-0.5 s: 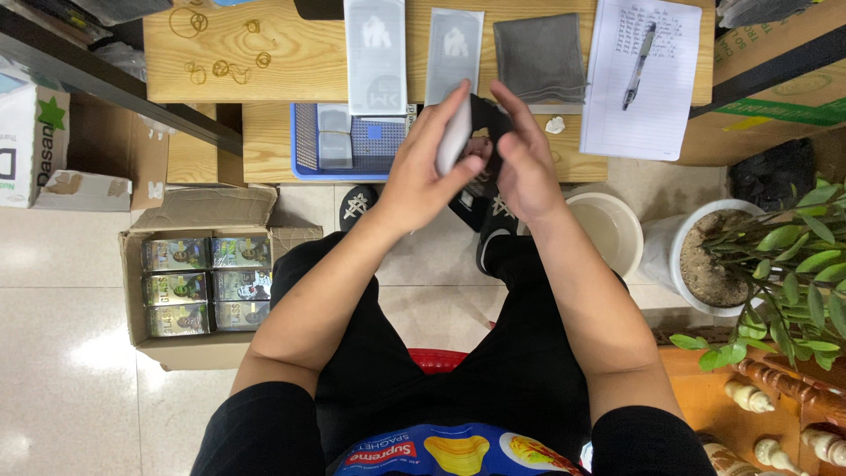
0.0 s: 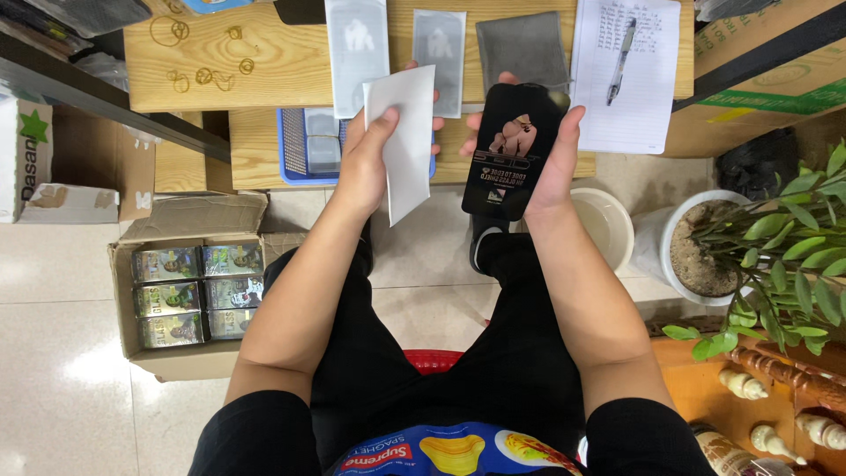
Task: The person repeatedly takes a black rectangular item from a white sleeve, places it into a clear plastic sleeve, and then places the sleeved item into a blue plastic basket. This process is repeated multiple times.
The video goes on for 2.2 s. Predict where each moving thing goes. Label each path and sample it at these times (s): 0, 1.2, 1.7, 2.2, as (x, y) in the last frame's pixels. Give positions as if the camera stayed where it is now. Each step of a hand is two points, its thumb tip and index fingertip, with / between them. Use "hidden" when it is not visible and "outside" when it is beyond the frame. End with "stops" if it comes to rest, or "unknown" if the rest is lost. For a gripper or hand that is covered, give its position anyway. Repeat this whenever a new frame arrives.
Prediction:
white paper sleeve: (404, 139) (420, 115) (431, 119) (448, 144)
black printed screen protector: (513, 149) (511, 133) (561, 117) (483, 122)
left hand: (396, 114)/(412, 77) (424, 122)/(423, 122) (424, 142)/(441, 132) (461, 150)/(458, 150)
right hand: (581, 117)/(501, 90) (528, 146)/(560, 78) (640, 124)/(626, 74) (471, 150)/(516, 92)

